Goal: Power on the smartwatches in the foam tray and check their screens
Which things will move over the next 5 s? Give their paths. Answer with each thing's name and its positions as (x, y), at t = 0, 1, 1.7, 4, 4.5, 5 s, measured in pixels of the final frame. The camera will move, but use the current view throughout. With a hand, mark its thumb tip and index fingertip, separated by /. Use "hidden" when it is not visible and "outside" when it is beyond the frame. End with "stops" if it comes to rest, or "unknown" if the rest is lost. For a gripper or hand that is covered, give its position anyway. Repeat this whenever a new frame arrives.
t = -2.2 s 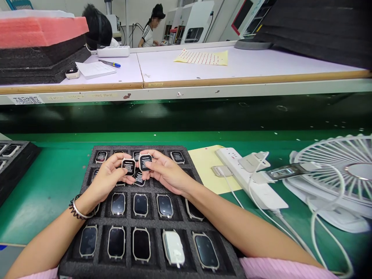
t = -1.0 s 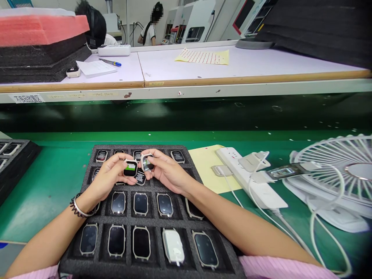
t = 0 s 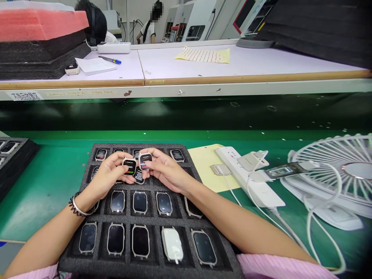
silver smartwatch: (130, 166) hidden (125, 156) hidden hidden (102, 149)
silver smartwatch: (145, 161) (171, 262) (152, 156) hidden hidden hidden
right hand: (144, 163)/(141, 154) outside/(146, 219) (151, 157)/(150, 144) unknown

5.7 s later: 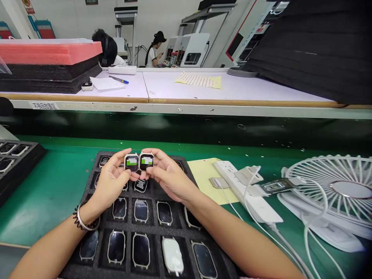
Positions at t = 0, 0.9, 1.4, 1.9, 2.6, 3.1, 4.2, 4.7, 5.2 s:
silver smartwatch: (131, 162) (132, 164) (131, 163) (131, 163) (127, 31) hidden (131, 8) (130, 11) (130, 40)
silver smartwatch: (146, 161) (146, 162) (147, 161) (145, 161) (163, 36) hidden outside outside (179, 35)
left hand: (134, 169)/(131, 151) (132, 167)/(131, 153) (130, 163)/(131, 153) (135, 170)/(131, 153) (134, 55)/outside unknown
right hand: (145, 169)/(143, 153) (143, 168)/(142, 156) (146, 158)/(144, 154) (146, 170)/(142, 154) outside unknown

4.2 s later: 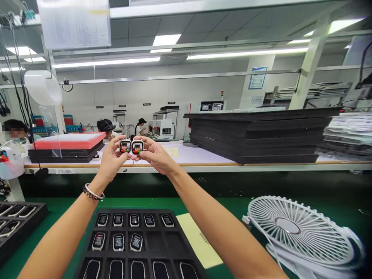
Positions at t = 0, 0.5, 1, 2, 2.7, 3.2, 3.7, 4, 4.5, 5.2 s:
silver smartwatch: (125, 146) (124, 147) (125, 153) (125, 211) (125, 218) (126, 220) (125, 220) (125, 221) (127, 223) (126, 226)
silver smartwatch: (137, 146) (137, 147) (138, 154) (136, 210) (140, 216) (139, 218) (138, 219) (138, 219) (139, 221) (139, 224)
left hand: (131, 154)/(125, 137) (130, 153)/(124, 137) (132, 159)/(125, 144) (129, 213)/(126, 203) (128, 221)/(125, 210) (129, 224)/(125, 212) (129, 227)/(125, 212) (131, 227)/(125, 213) (130, 226)/(126, 215) (130, 223)/(127, 219)
right hand: (138, 154)/(134, 139) (138, 156)/(133, 139) (138, 161)/(134, 146) (137, 215)/(133, 202) (141, 222)/(137, 210) (140, 225)/(136, 211) (139, 228)/(135, 210) (139, 227)/(134, 210) (139, 228)/(135, 212) (138, 223)/(135, 216)

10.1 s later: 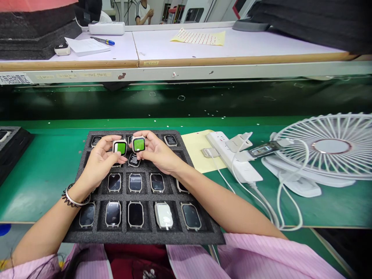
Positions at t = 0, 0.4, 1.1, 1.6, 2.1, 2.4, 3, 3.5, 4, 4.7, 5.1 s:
silver smartwatch: (120, 147) (119, 146) (120, 145) (119, 149) (157, 157) (154, 139) stops
silver smartwatch: (139, 144) (138, 145) (138, 144) (137, 145) (175, 155) (171, 140) stops
silver smartwatch: hidden hidden hidden hidden hidden (91, 183) (94, 168) (95, 159) (104, 135) (115, 142) (114, 142)
silver smartwatch: (115, 182) (115, 182) (115, 182) (115, 182) (115, 182) (115, 182) (115, 182) (113, 162) (125, 151) (128, 142) (127, 140)
black foam watch tray: (139, 184) (139, 184) (139, 184) (139, 184) (139, 184) (138, 186) (139, 162) stops
left hand: (124, 152)/(119, 139) (122, 146)/(118, 139) (124, 155)/(119, 136) (129, 156)/(122, 141) (160, 163)/(159, 150) (146, 211)/(152, 182) (118, 181)/(118, 165) (100, 160)/(95, 158) (118, 138)/(114, 131) (123, 146)/(119, 136) (123, 146)/(118, 136)
right hand: (136, 156)/(135, 137) (133, 154)/(134, 138) (137, 155)/(135, 137) (140, 149)/(134, 135) (175, 162)/(170, 148) (184, 170)/(183, 166) (173, 151)/(169, 149) (112, 164)/(118, 156) (123, 156)/(125, 149) (132, 146)/(125, 140) (133, 144)/(125, 138)

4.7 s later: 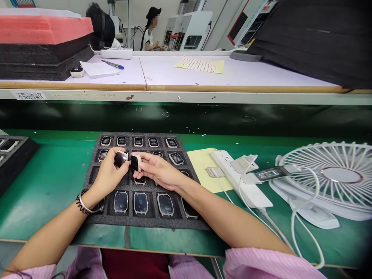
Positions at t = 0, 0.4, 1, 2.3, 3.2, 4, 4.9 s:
silver smartwatch: (121, 159) (120, 159) (121, 160) (121, 160) (122, 160) (127, 158) (129, 162)
silver smartwatch: (135, 163) (135, 161) (135, 163) (137, 162) (138, 161) (143, 156) (144, 159)
left hand: (128, 162)/(125, 152) (128, 162)/(124, 152) (128, 162)/(126, 152) (128, 163)/(126, 153) (130, 162)/(126, 152) (126, 155)/(127, 149) (131, 163)/(128, 154)
right hand: (138, 164)/(130, 156) (140, 163)/(131, 155) (138, 167)/(130, 156) (141, 166)/(132, 154) (141, 166)/(133, 154) (144, 158)/(138, 146) (141, 162)/(138, 151)

